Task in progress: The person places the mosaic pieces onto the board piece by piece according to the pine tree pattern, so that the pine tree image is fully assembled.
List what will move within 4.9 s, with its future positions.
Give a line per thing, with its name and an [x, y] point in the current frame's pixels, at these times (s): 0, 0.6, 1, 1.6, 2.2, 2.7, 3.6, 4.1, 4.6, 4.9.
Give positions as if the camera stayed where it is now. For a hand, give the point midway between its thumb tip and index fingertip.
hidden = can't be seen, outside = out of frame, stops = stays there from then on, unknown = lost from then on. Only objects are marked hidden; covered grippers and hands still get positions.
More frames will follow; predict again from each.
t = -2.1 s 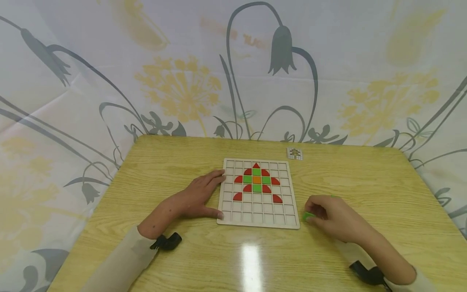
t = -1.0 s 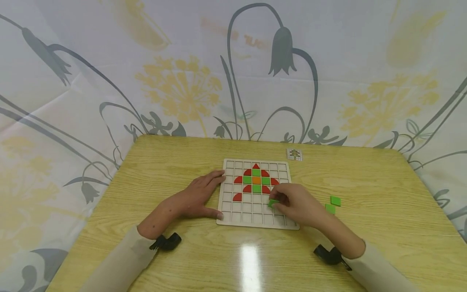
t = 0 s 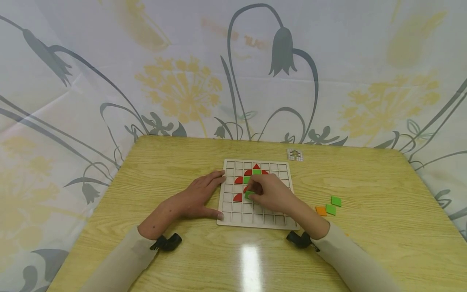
right hand: [250, 195] [248, 196] [250, 196] [271, 200] [293, 200] [311, 198] [329, 200] [333, 202] stops

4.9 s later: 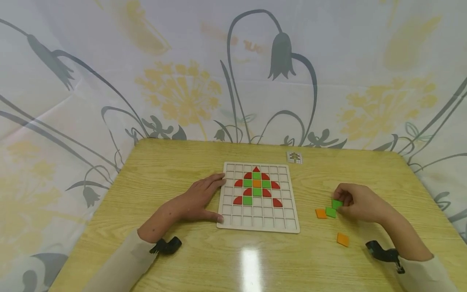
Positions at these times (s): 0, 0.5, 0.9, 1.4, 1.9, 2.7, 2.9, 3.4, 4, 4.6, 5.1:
green square mosaic tile: [336, 204] [335, 204] [321, 199] [302, 198] [285, 198] [267, 200] stops
right hand: [335, 205] [335, 203] [322, 199] [304, 198] [288, 198] [270, 198] [270, 198] [270, 199] [289, 200] [308, 201] [315, 201]

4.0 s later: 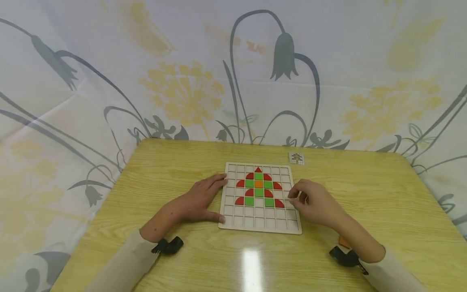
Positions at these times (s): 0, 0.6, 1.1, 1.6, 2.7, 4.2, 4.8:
orange square mosaic tile: [323, 215] [323, 215] [323, 215] [323, 215] [320, 215] [317, 216] [301, 209]
right hand: [291, 200] [310, 202] [317, 202] [323, 206] [328, 215] [315, 216] [301, 207]

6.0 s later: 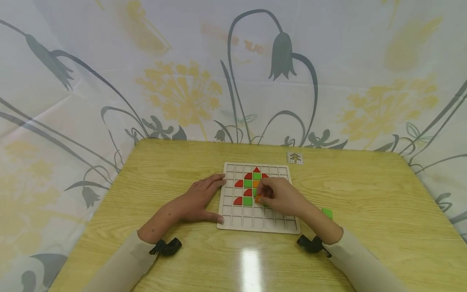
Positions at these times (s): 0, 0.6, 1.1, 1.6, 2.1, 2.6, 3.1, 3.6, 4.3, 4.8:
green square mosaic tile: [328, 213] [328, 213] [328, 213] [328, 213] [328, 213] [328, 213] [328, 213] [327, 213] [326, 212] [305, 209]
right hand: [260, 198] [258, 198] [259, 199] [277, 200] [295, 201] [310, 204] [321, 209] [325, 212] [325, 214] [306, 208]

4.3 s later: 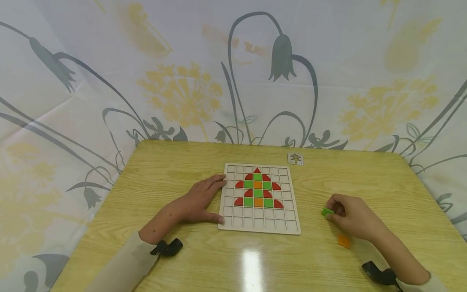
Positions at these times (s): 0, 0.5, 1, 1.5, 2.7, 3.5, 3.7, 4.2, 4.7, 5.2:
green square mosaic tile: [327, 213] [306, 210] [289, 210] [272, 210] [258, 212] stops
right hand: [326, 214] [307, 208] [290, 209] [275, 209] [261, 210] [272, 210] [276, 211] [295, 211] [310, 215] [321, 223]

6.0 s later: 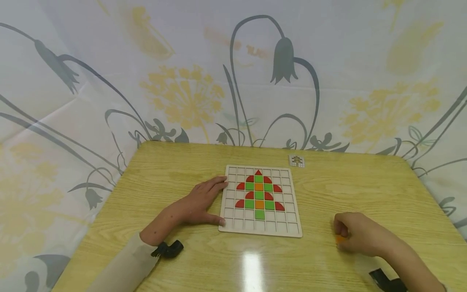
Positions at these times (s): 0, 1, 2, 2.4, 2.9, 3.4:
orange square mosaic tile: [341, 239] [332, 237] [288, 221] [272, 221] [263, 221] [260, 222]
right hand: [338, 240] [329, 237] [288, 221] [274, 219] [265, 219] [261, 220]

